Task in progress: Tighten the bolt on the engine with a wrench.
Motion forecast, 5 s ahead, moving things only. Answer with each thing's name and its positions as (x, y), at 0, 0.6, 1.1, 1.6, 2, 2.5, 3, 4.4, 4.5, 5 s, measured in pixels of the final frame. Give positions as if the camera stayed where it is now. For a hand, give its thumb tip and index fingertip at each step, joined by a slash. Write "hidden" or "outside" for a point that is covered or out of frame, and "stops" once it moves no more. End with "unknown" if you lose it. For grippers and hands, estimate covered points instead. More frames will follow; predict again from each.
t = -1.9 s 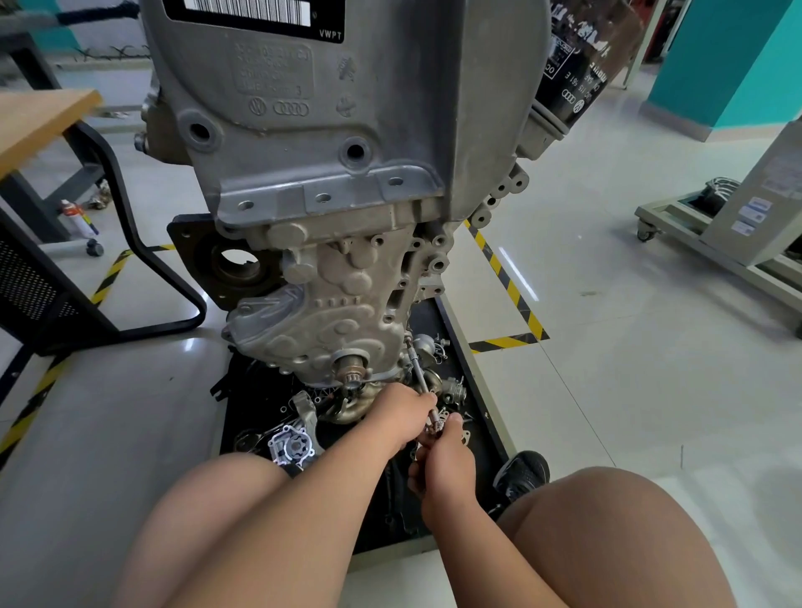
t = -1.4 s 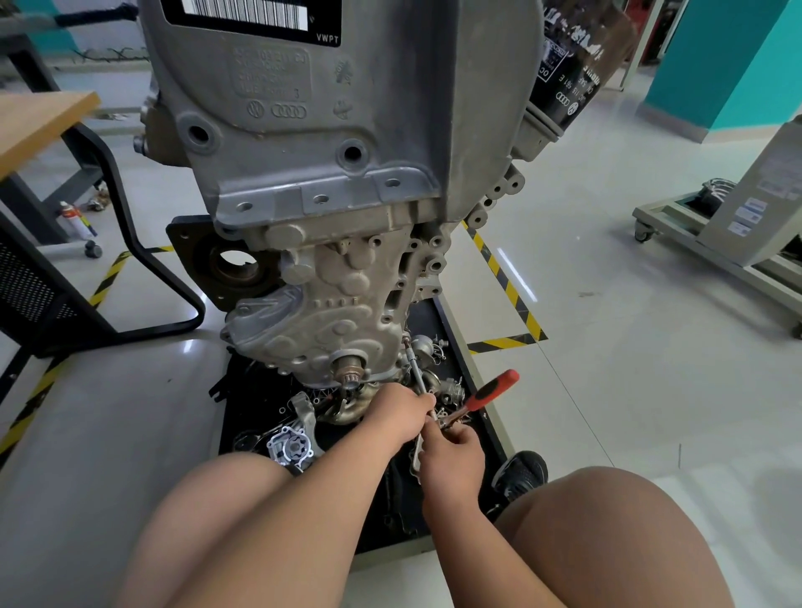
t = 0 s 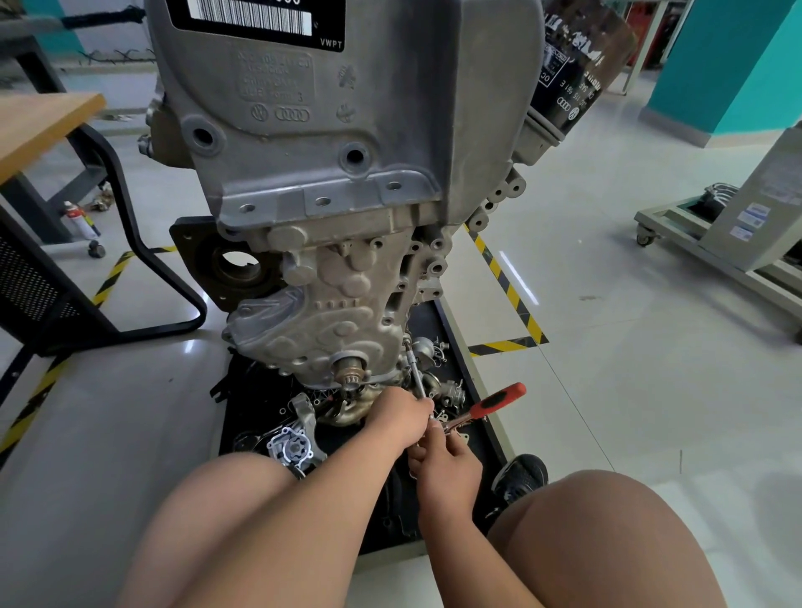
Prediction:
ratchet wrench with red handle and extension: (437, 426) (430, 426) (434, 426) (429, 426) (427, 430) (428, 435) (431, 459) (421, 456) stops
small metal bolt: hidden hidden hidden hidden hidden (361, 412) (281, 423) (303, 412) (300, 421) (321, 399)
left hand: (424, 400)/(423, 418) (422, 400)/(423, 421) (421, 402)/(417, 418) (423, 403)/(415, 421) (414, 394)/(419, 418) (371, 388)/(387, 386) (289, 416)/(306, 403) (299, 377)/(306, 402) (300, 390)/(302, 406) (315, 386)/(317, 396)
right hand: (430, 423)/(415, 438) (435, 418)/(418, 430) (424, 420)/(409, 426) (431, 416)/(414, 429) (434, 415)/(414, 428) (428, 427)/(413, 435) (431, 445)/(413, 467) (414, 437)/(408, 465) stops

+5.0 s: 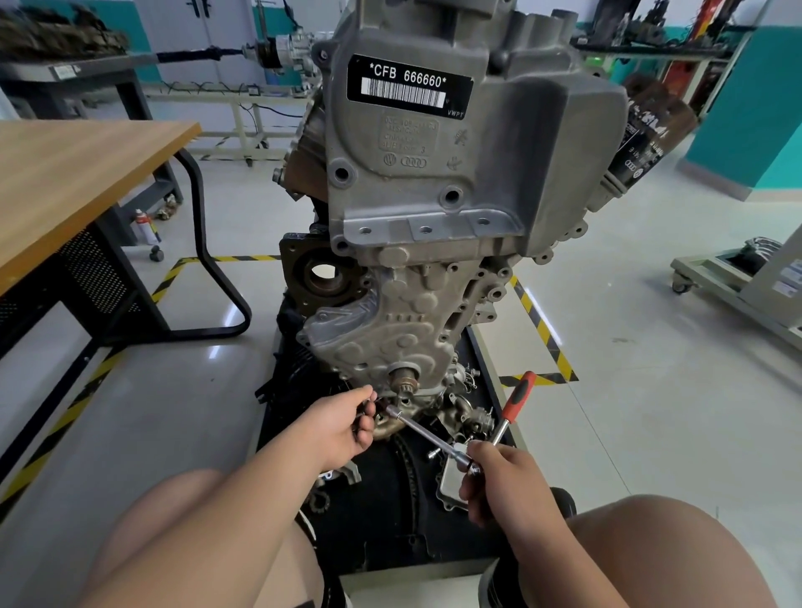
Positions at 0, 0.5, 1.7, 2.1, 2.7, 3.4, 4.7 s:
ratchet wrench with red handle and extension: (472, 466) (466, 470) (452, 469) (465, 462) (430, 478) (364, 483) (345, 465)
small metal bolt: (378, 404) (373, 415) (374, 408) (377, 403) (361, 400) (344, 393) (345, 381)
left hand: (373, 391)/(376, 400) (381, 389)/(391, 405) (373, 389)/(376, 399) (379, 389)/(377, 395) (360, 388)/(358, 400) (342, 391)/(347, 394) (340, 379)/(334, 385)
right hand: (469, 445)/(460, 471) (463, 445)/(455, 472) (448, 444)/(444, 470) (466, 439)/(447, 456) (427, 453)/(411, 472) (363, 464)/(353, 492) (352, 448)/(331, 464)

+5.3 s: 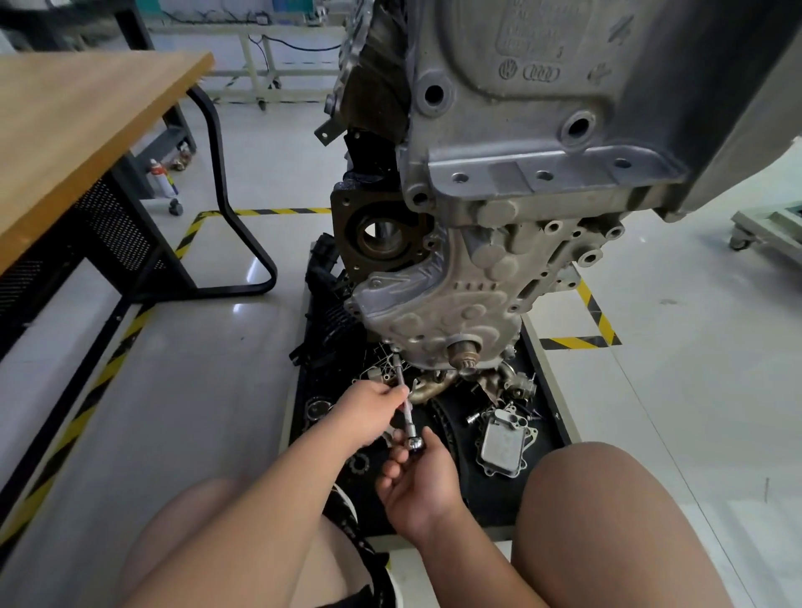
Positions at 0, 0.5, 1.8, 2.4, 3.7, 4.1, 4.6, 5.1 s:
left hand: (405, 384)/(405, 412) (404, 409)/(402, 435) (403, 393)/(411, 415) (411, 397)/(409, 424) (401, 394)/(409, 409) stops
right hand: (417, 430)/(393, 438) (411, 425)/(388, 438) (418, 428)/(383, 457) (407, 429)/(386, 442) (414, 429)/(372, 456) (397, 437)/(387, 455) (425, 430)/(380, 457) (418, 431)/(375, 460)

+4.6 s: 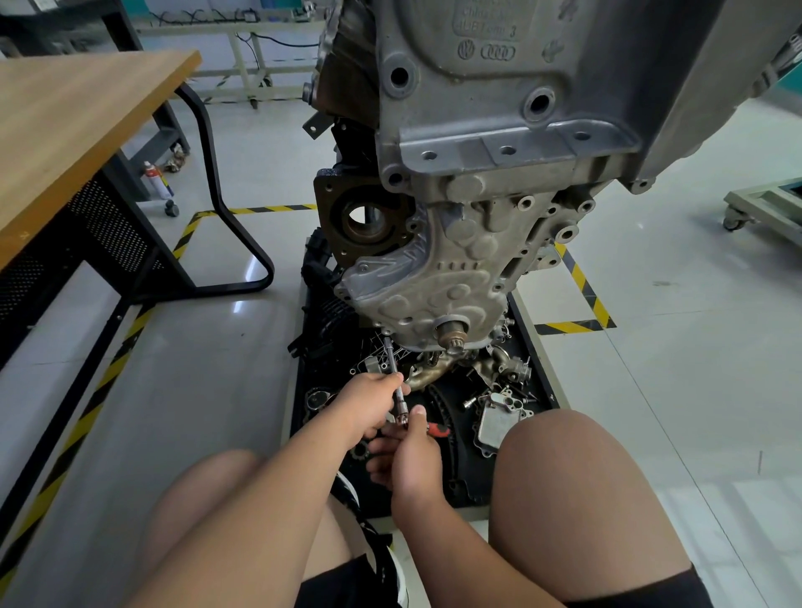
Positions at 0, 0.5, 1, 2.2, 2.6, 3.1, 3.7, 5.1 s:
left hand: (397, 372)/(408, 391) (395, 372)/(403, 389) (394, 374)/(401, 394) (397, 377)/(404, 397) (397, 380)/(396, 408) (396, 378)/(396, 403) (398, 376)/(401, 400) (398, 377)/(404, 400)
right hand: (416, 408)/(374, 434) (410, 409)/(369, 437) (393, 409)/(379, 442) (408, 409)/(373, 439) (398, 409)/(376, 435) (385, 412)/(381, 439) (410, 410)/(371, 436) (408, 409)/(375, 435)

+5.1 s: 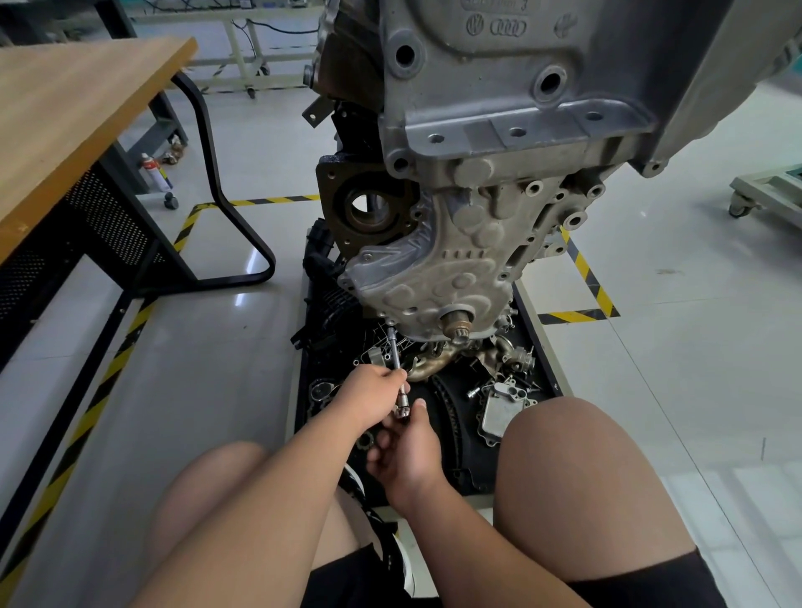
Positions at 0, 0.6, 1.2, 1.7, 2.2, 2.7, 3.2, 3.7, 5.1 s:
left hand: (403, 367)/(409, 390) (397, 369)/(394, 396) (401, 369)/(394, 396) (402, 366)/(407, 389) (402, 370)/(398, 394) (401, 369)/(402, 393) (399, 368)/(405, 390) (399, 371)/(399, 392) (397, 370)/(399, 393)
right hand: (413, 399)/(380, 425) (399, 399)/(372, 426) (393, 399)/(390, 428) (417, 401)/(381, 427) (404, 399)/(375, 424) (403, 399)/(377, 423) (413, 397)/(378, 427) (392, 401)/(379, 422) (389, 399)/(382, 423)

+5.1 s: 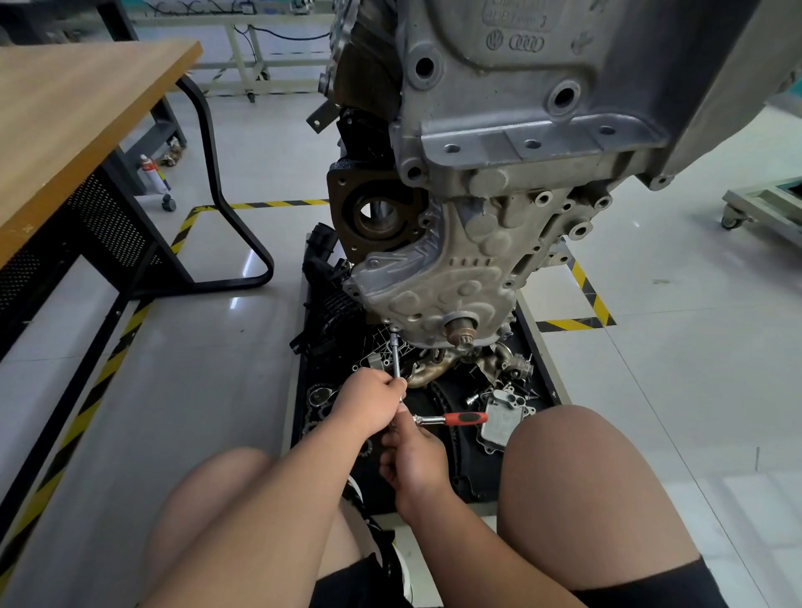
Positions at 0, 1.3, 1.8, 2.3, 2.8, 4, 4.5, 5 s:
right hand: (393, 405)/(385, 429) (400, 403)/(380, 433) (389, 405)/(391, 437) (419, 405)/(375, 432) (410, 408)/(378, 424) (413, 408)/(380, 424) (396, 408)/(370, 426) (389, 408)/(383, 420)

